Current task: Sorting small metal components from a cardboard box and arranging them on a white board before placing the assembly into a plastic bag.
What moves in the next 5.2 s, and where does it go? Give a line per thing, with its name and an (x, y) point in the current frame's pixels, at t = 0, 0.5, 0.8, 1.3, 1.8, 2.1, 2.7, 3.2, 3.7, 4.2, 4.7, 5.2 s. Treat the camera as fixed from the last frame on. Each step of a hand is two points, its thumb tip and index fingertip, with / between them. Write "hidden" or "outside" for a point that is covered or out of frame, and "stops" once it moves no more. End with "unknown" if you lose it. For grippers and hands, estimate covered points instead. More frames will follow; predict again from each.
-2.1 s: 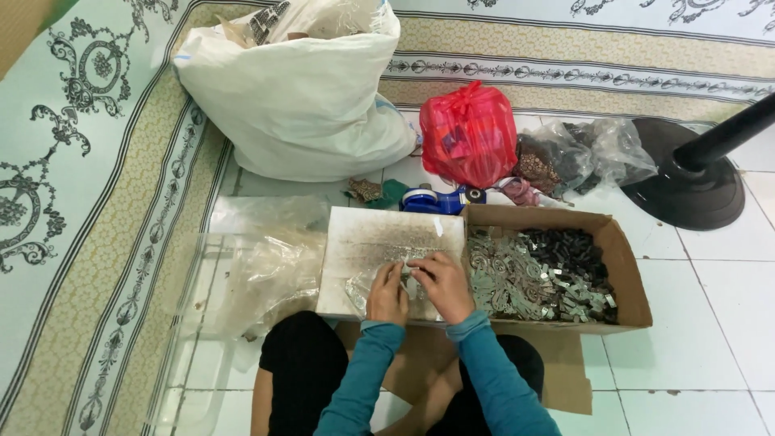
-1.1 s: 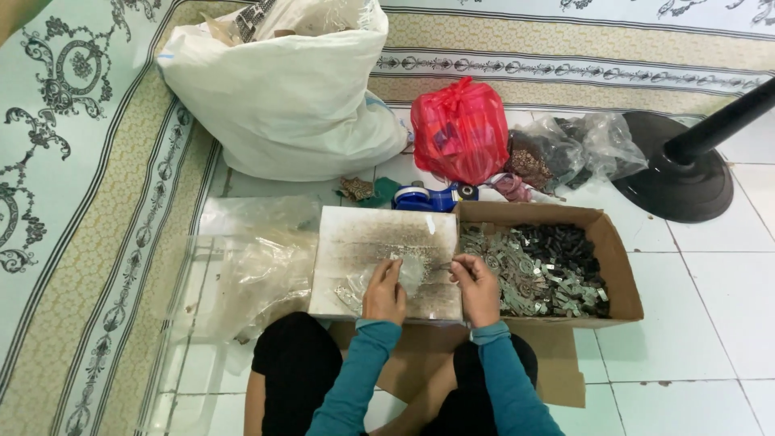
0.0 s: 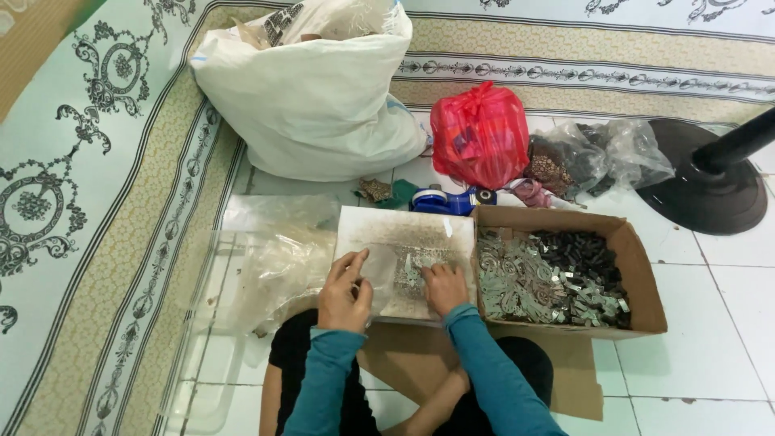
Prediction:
small clear plastic bag: (381, 274) (417, 276) (390, 273) (407, 276) (422, 279) (425, 278) (386, 279) (404, 269) (406, 270) (411, 274) (420, 285) (412, 279)
left hand: (363, 280)/(366, 250) (403, 281)/(404, 253) (376, 283)/(376, 252) (392, 285)/(394, 255) (408, 289)/(409, 259) (411, 283)/(412, 255) (370, 285)/(373, 249) (386, 270)/(391, 243) (394, 267)/(393, 240) (392, 270)/(392, 238) (401, 271)/(402, 236) (393, 276)/(395, 243)
right hand: (428, 283)/(423, 272) (441, 257)/(429, 252) (436, 247)/(436, 239) (442, 273)/(445, 269) (447, 275)/(450, 258) (445, 255)/(445, 235) (408, 269)/(416, 264) (428, 261)/(432, 256) (397, 265)/(403, 251) (425, 254)/(424, 223) (410, 251)/(410, 226) (403, 255)/(401, 236)

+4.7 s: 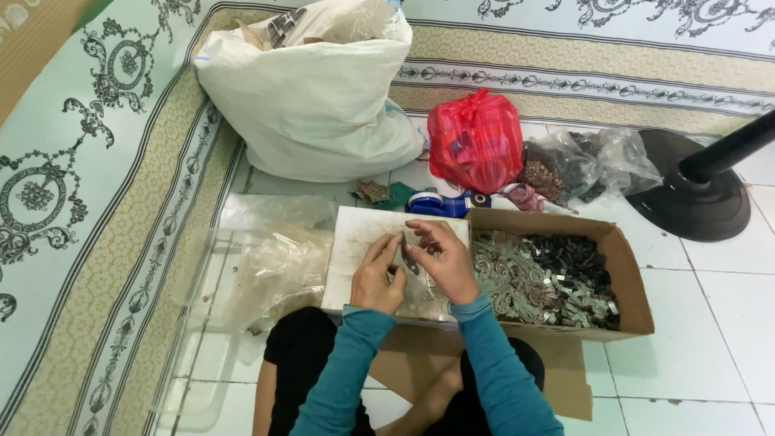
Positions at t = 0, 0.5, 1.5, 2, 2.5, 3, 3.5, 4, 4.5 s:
small clear plastic bag: (417, 279) (409, 274) (397, 267) (401, 258) (405, 260) (420, 262) (408, 259) (405, 258) (411, 251)
bunch of flat metal pieces: (424, 291) (424, 291) (424, 291) (424, 291) (375, 271) (395, 271) (381, 272) (379, 270) (385, 264)
left hand: (399, 265)/(400, 231) (391, 270)/(393, 238) (383, 264)/(383, 235) (383, 262)/(380, 229) (382, 266)/(379, 231) (402, 265)/(397, 235) (389, 264)/(383, 231) (389, 262)/(382, 231) (392, 256)/(387, 225)
right hand: (407, 246)/(408, 222) (400, 251)/(399, 232) (402, 271)/(389, 257) (421, 262)/(411, 251) (431, 289)/(434, 285) (461, 249)/(455, 244) (429, 271)/(430, 266) (427, 269)/(432, 268) (429, 228)/(433, 222)

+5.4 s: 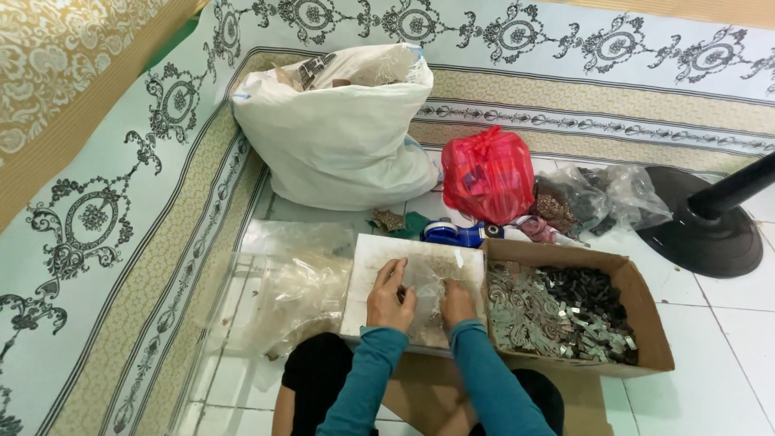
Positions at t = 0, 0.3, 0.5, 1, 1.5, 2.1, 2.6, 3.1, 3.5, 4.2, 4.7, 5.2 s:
small clear plastic bag: (424, 288) (431, 282) (430, 284) (443, 284) (430, 281) (427, 304) (432, 318) stops
bunch of flat metal pieces: (402, 293) (410, 292) (410, 290) (422, 293) (417, 293) (420, 279) (429, 294) (429, 303) stops
left hand: (409, 287)/(403, 257) (416, 286)/(410, 256) (416, 286)/(410, 256) (433, 286)/(426, 255) (381, 298)/(378, 277) (376, 315)/(379, 297) (416, 354)/(428, 345) (408, 328)/(406, 321) (420, 365)/(427, 332) (422, 340)/(421, 329) (409, 333)/(421, 314) (416, 335)/(417, 323)
right hand: (444, 295)/(445, 281) (467, 261)/(466, 242) (446, 267)/(437, 253) (415, 314)/(408, 290) (428, 271)/(433, 266) (432, 322)/(430, 313) (448, 351)/(441, 343) (446, 321)/(449, 334) (436, 318)/(446, 335) (441, 336)/(440, 332) (434, 322)/(439, 316) (438, 332)/(437, 319)

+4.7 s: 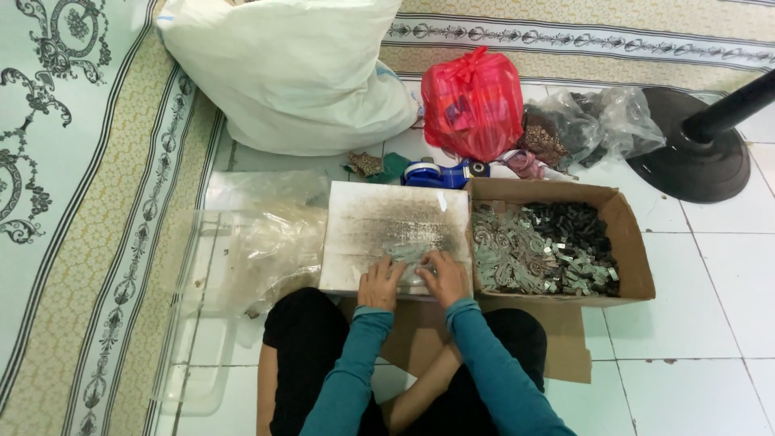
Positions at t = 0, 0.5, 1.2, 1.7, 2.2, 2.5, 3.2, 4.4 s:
left hand: (392, 282)/(403, 264) (399, 284)/(400, 272) (404, 271)/(410, 264) (405, 279)/(411, 262) stops
right hand: (417, 271)/(422, 264) (421, 281)/(420, 268) (418, 258)/(423, 252) (431, 242)/(430, 242) (460, 171)/(457, 171) (458, 174)/(456, 174) (467, 169)/(463, 167) (450, 204)/(445, 184)

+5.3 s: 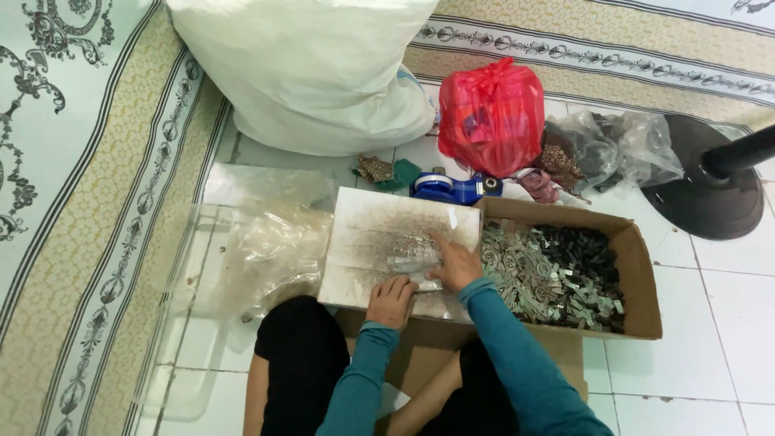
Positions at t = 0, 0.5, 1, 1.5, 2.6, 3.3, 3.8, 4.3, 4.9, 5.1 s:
small clear plastic bag: (414, 271) (399, 287) (240, 332) hidden hidden hidden hidden hidden hidden hidden
bunch of flat metal pieces: (412, 265) (399, 287) (240, 332) hidden hidden hidden hidden hidden hidden hidden
green and brown patterned cloth mask: (387, 172) (387, 172) (387, 172) (387, 172) (387, 172) (382, 171) (464, 208) (468, 251) (447, 232) (425, 231)
left hand: (411, 296)/(416, 287) (392, 285)/(390, 283) (226, 336)/(230, 326) (197, 367)/(206, 355) (466, 288)/(480, 283) (396, 177)/(374, 185) (466, 243)/(471, 247) (419, 222)/(433, 228) (426, 238)/(424, 230) (417, 239)/(405, 230)
right hand: (428, 274)/(430, 233) (405, 295)/(404, 286) (245, 340)/(247, 331) (238, 353)/(231, 349) (503, 284)/(496, 275) (439, 239)/(432, 234) (481, 200)/(447, 200) (448, 237)/(442, 215) (497, 248)/(444, 225) (474, 254)/(424, 247)

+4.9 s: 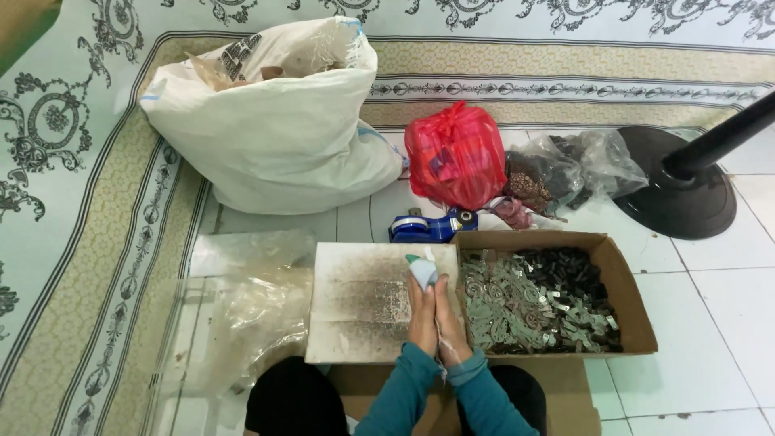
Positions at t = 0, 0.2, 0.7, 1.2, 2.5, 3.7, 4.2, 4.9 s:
green and brown patterned cloth mask: (423, 274) (404, 275) (362, 259) (359, 227) stops
left hand: (402, 282)/(402, 274) (393, 285)/(383, 277) (347, 255)/(360, 256) (330, 215)/(319, 227) (468, 312)/(469, 314) (445, 313)/(455, 301) (467, 339)/(464, 336) (471, 313)/(472, 313)
right hand: (467, 284)/(414, 268) (440, 294)/(398, 292) (425, 284)/(390, 281) (449, 291)/(428, 290) (492, 307)/(493, 300) (476, 287)/(472, 281) (490, 324)/(481, 311) (498, 308)/(494, 305)

